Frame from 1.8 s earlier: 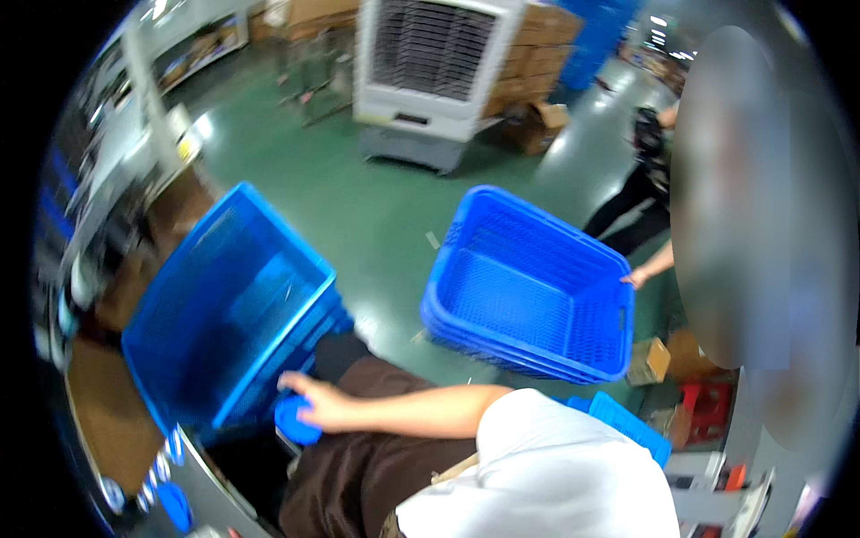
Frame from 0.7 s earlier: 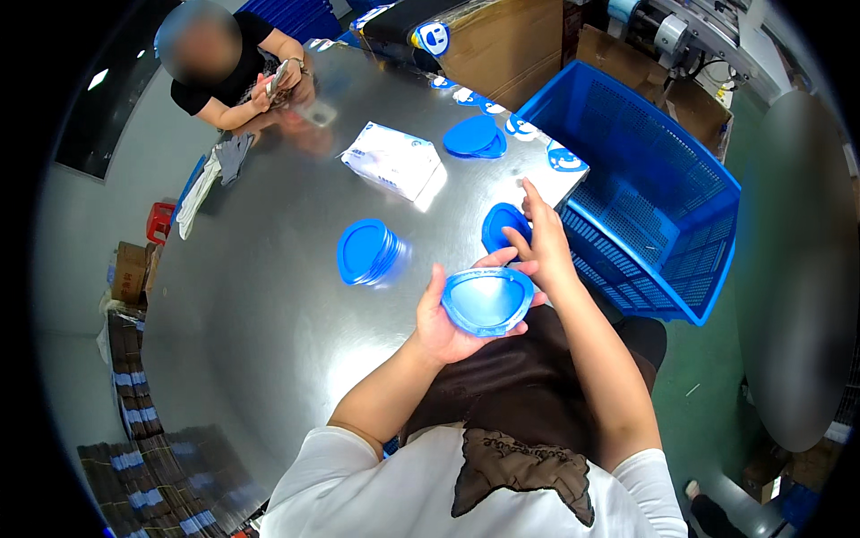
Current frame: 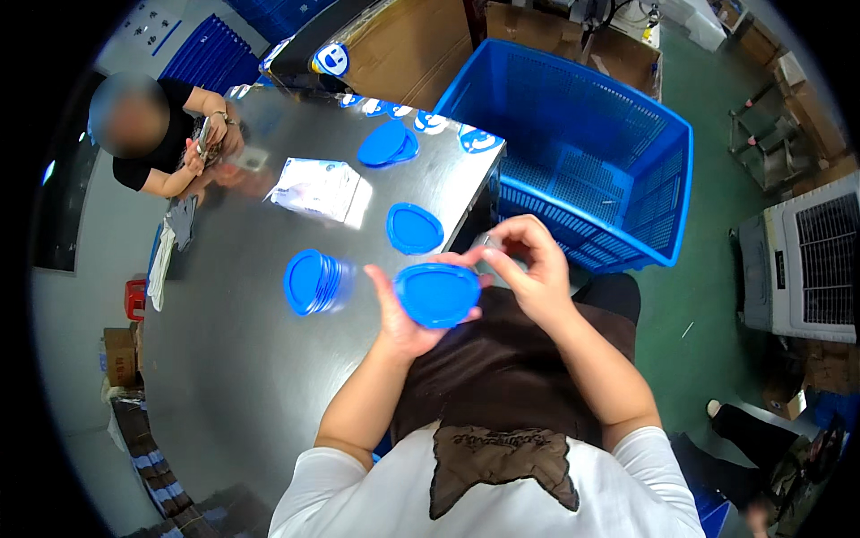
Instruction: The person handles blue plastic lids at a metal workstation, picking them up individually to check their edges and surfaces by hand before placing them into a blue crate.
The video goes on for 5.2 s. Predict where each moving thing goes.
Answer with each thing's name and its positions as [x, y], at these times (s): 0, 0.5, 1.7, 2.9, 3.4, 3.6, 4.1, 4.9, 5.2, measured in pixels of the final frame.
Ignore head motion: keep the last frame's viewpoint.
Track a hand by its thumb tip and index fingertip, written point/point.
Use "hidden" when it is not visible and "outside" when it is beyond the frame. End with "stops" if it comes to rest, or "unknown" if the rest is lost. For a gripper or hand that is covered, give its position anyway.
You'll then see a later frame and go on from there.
blue plastic lid: [437, 295] [516, 332] [532, 327] [545, 267] [521, 295] [519, 296] [524, 298] [525, 309] [530, 301]
small piece of clear tape: [486, 245] [510, 286] hidden [579, 251] [557, 263] [570, 264] [536, 256] [551, 261] [547, 253]
left hand: [354, 265]/[457, 257] [492, 319]/[543, 303] [539, 332]/[555, 281] [549, 270]/[570, 225] [520, 300]/[546, 237] [518, 297]/[549, 240] [524, 293]/[553, 275] [526, 325]/[561, 307] [532, 309]/[566, 303]
right hand: [486, 255]/[492, 238] [516, 308]/[515, 288] [566, 319]/[571, 307] [588, 265]/[592, 256] [572, 264]/[576, 258] [585, 274]/[589, 264] [545, 267]/[551, 253] [561, 267]/[564, 253] [563, 257]/[569, 243]

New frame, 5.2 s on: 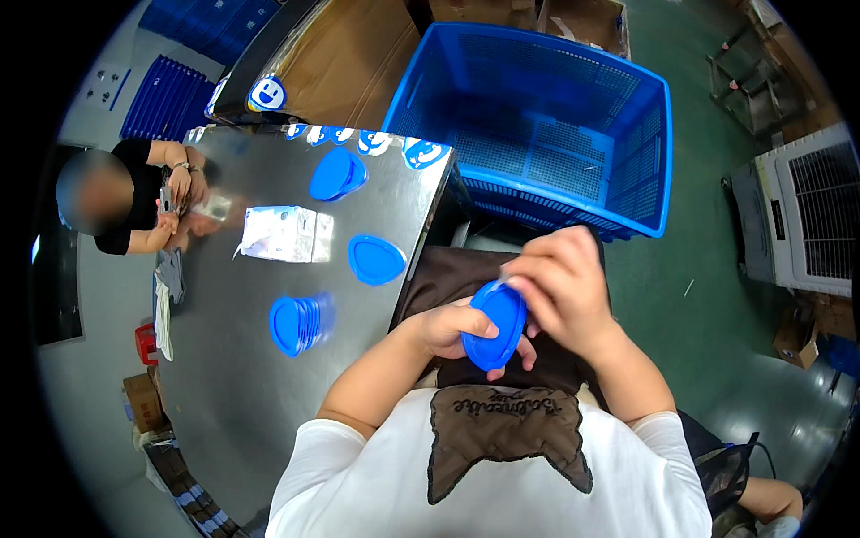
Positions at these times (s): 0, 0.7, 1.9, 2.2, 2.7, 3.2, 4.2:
blue plastic lid: [493, 325] [516, 173] hidden hidden hidden hidden [704, 0]
small piece of clear tape: [501, 280] [553, 159] hidden hidden hidden hidden [739, 36]
left hand: [492, 339]/[534, 319] [525, 189]/[526, 143] unknown
right hand: [520, 280]/[523, 267] [561, 163]/[560, 147] unknown

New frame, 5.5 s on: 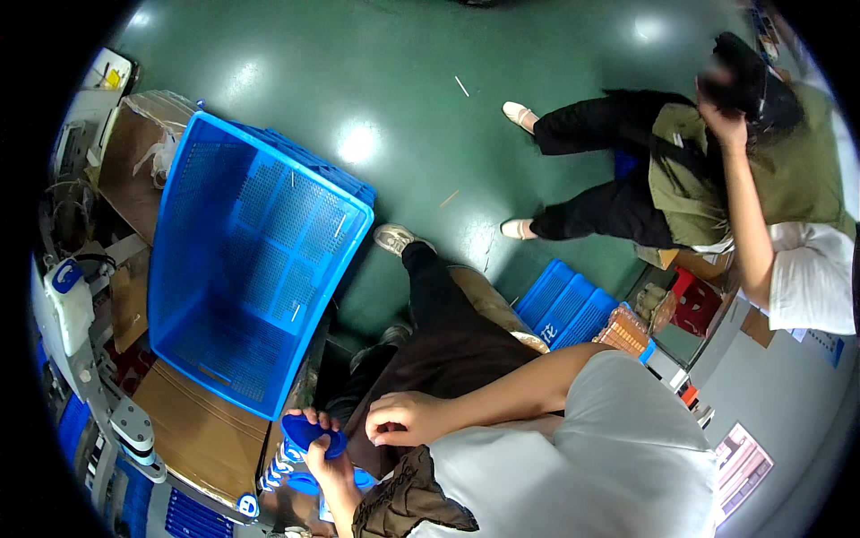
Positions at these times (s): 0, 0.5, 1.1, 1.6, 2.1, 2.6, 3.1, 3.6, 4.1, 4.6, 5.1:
blue plastic lid: [312, 436] [355, 426] [417, 456] [427, 480] [433, 466] [440, 474] [436, 468] [435, 457] [432, 460] [423, 468] [416, 455]
small piece of clear tape: hidden hidden [424, 434] [434, 470] [416, 475] [415, 458] [431, 463] [438, 476] [437, 473] [438, 472] [430, 465]
left hand: [327, 439]/[295, 410] [360, 427]/[338, 401] [405, 480]/[390, 429] [399, 512]/[390, 461] [447, 480]/[412, 438] [455, 493]/[415, 444] [459, 493]/[418, 440] [466, 481]/[411, 428] [466, 478]/[404, 439] [441, 494]/[392, 441] [404, 467]/[391, 431]
right hand: [377, 444]/[377, 438] [385, 399]/[384, 394] [433, 432]/[422, 428] [441, 465]/[426, 472] [421, 468]/[415, 475] [420, 452]/[415, 461] [437, 456]/[431, 462] [446, 470]/[439, 476] [444, 466]/[438, 472] [447, 466]/[440, 471] [438, 460]/[432, 465]

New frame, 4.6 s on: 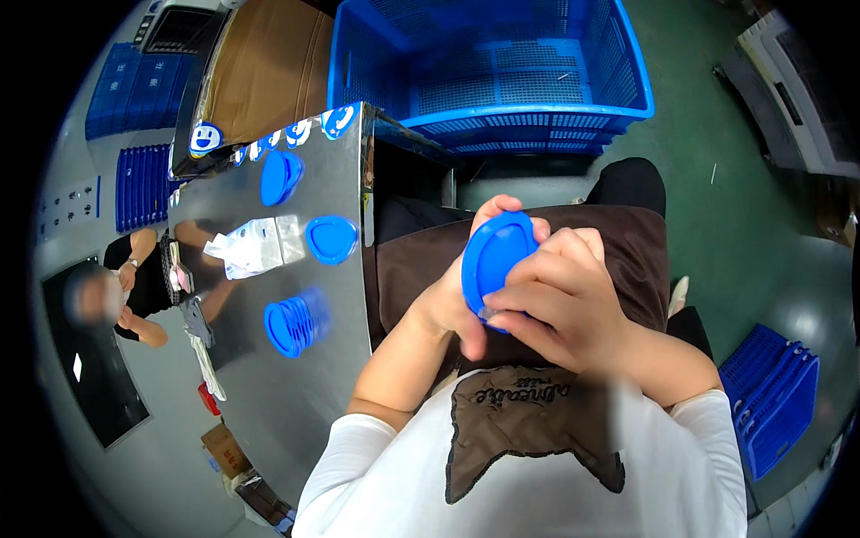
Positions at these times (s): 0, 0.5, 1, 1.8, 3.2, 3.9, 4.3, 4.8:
blue plastic lid: [500, 268] [494, 255] [484, 259] [482, 261] [478, 244] [465, 247] [442, 283] [274, 336]
small piece of clear tape: [486, 313] [483, 297] [502, 267] [497, 274] [527, 286] [479, 292] [489, 282] [521, 233]
left hand: [460, 339]/[512, 193] [468, 239]/[517, 191] [465, 242]/[506, 195] [456, 239]/[511, 201] [443, 210]/[493, 169] [403, 218]/[472, 182] [425, 243]/[466, 213] [265, 332]/[261, 310]
right hand: [504, 325]/[500, 310] [499, 306]/[495, 294] [516, 279]/[515, 266] [508, 287]/[507, 275] [525, 293]/[525, 275] [482, 301]/[475, 283] [484, 288]/[490, 277] [527, 234]/[520, 226]

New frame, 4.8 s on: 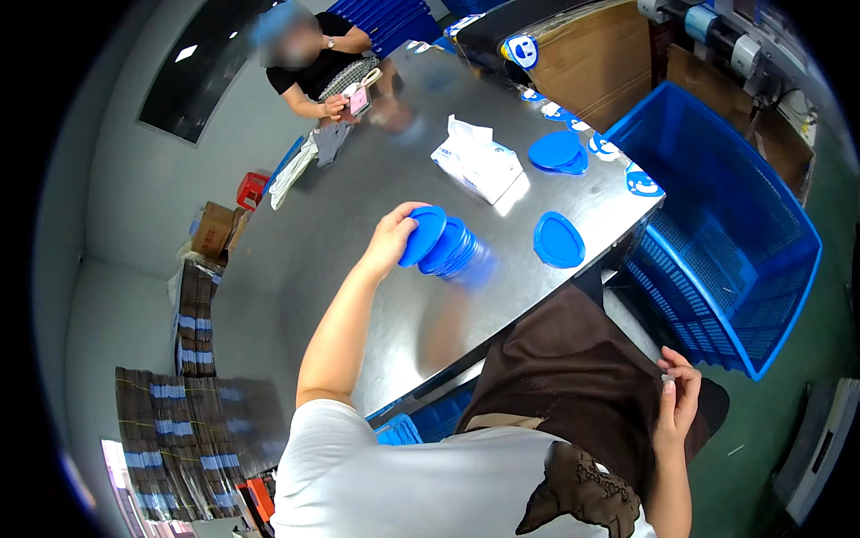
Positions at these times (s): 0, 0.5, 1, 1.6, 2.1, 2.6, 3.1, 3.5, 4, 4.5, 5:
blue plastic lid: [422, 235] [448, 239] stops
blue plastic lid: [558, 239] [558, 239] [560, 242] [660, 328] [658, 364] [671, 341] [680, 368] [670, 366] [669, 373] [665, 377] [660, 389]
small piece of clear tape: [666, 378] [664, 382] [653, 387] [674, 340] [668, 348] [675, 400] [688, 356] [688, 365] [688, 361] [717, 368] [685, 368]
left hand: [416, 224]/[431, 206] [463, 258]/[443, 210] [571, 268]/[554, 206] [643, 351]/[682, 307] [647, 413]/[672, 299] [663, 350]/[677, 291] [665, 332]/[690, 319] [661, 309]/[688, 329] [671, 321]/[686, 335] [668, 334]/[683, 350] [662, 343]/[673, 369]
right hand: [669, 382]/[669, 374] [664, 387]/[666, 377] [654, 388]/[663, 379] [664, 347]/[679, 328] [665, 360]/[672, 348] [674, 402]/[680, 394] [686, 370]/[698, 358] [687, 376]/[699, 369] [686, 372]/[697, 368] [713, 379]/[721, 375] [680, 380]/[690, 376]

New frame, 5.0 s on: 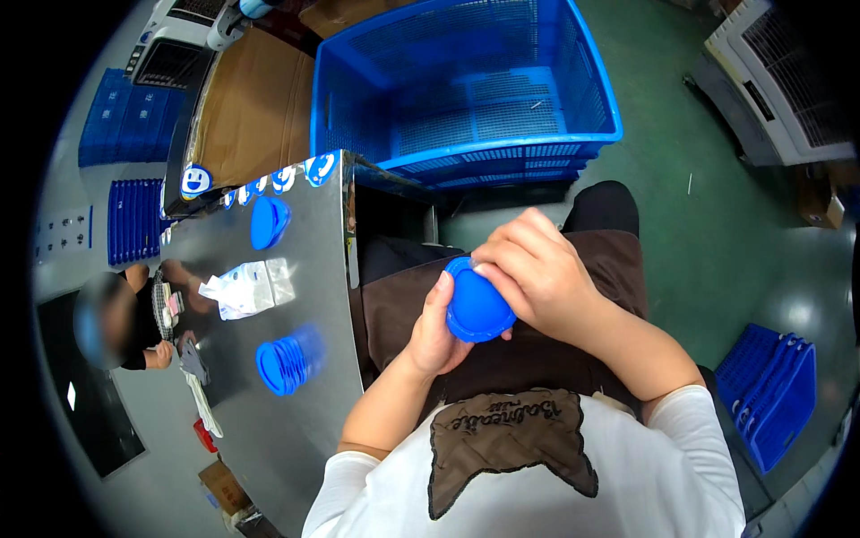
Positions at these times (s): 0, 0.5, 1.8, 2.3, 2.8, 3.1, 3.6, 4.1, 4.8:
blue plastic lid: [478, 300] [485, 311] [541, 308] [554, 331] [543, 324] [538, 315] [538, 308] [533, 307] [525, 281]
small piece of clear tape: [472, 262] [542, 219] hidden [593, 272] [553, 293] [560, 288] [522, 311] [519, 300] [515, 309]
left hand: [434, 268]/[492, 257] [435, 255]/[511, 290] [544, 222]/[578, 287] [537, 242]/[592, 329] [536, 248]/[583, 317] [532, 248]/[579, 307] [525, 244]/[576, 289] [524, 241]/[572, 297] [493, 220]/[559, 253]
right hand: [483, 274]/[485, 262] [549, 230]/[554, 219] [570, 248]/[571, 230] [601, 279]/[608, 265] [563, 304]/[568, 288] [574, 290]/[577, 278] [535, 321]/[535, 309] [536, 307]/[540, 294] [530, 321]/[525, 306]

